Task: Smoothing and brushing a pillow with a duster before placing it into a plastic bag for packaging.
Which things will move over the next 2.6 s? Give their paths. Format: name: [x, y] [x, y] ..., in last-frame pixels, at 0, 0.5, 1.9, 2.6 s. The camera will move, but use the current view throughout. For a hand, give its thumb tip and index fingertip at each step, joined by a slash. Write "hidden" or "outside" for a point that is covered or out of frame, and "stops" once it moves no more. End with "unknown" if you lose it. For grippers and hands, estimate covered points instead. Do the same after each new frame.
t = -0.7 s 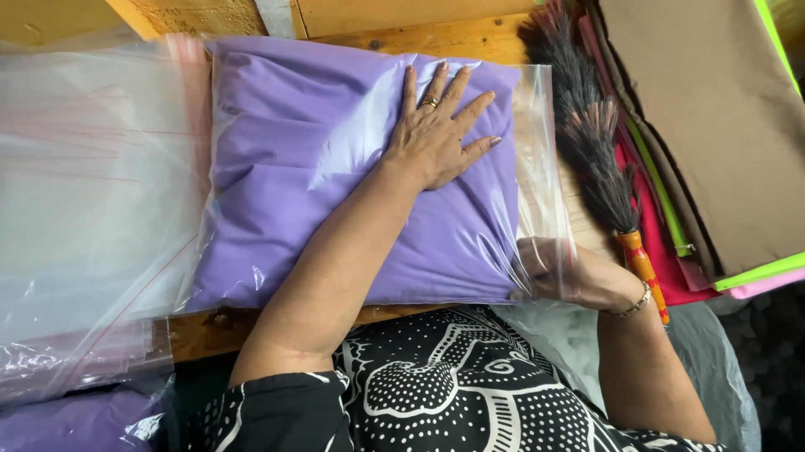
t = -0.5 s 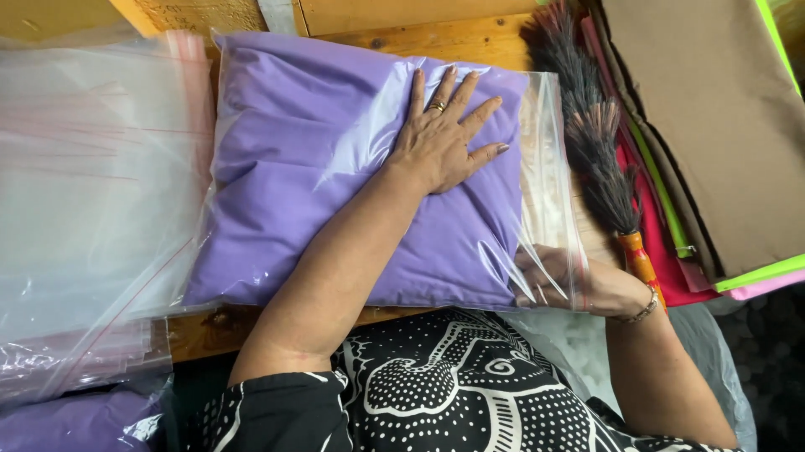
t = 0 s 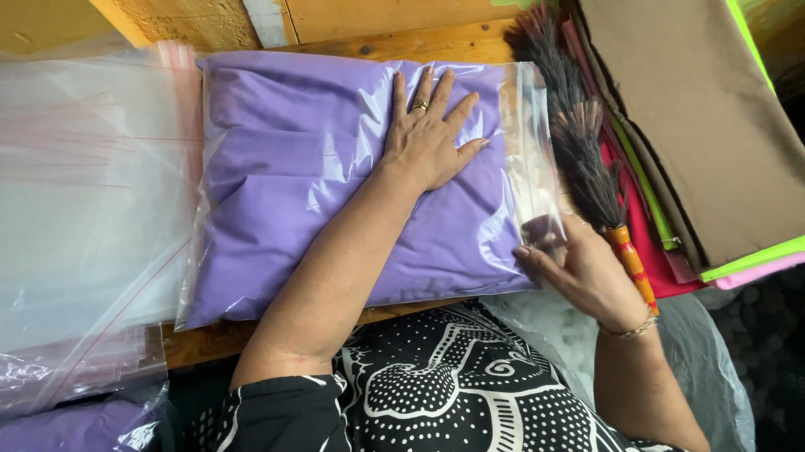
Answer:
purple pillow in clear plastic bag: [367, 183] [372, 186] [379, 179] [344, 183]
feather duster with orange handle: [586, 157] [586, 157] [397, 201] [503, 158]
left hand: [488, 137]/[475, 90] [471, 79]/[447, 42] [409, 227]/[378, 174] [367, 262]/[280, 172]
right hand: [528, 245]/[529, 234] [545, 240]/[558, 221] [482, 247]/[454, 210] [537, 210]/[520, 181]

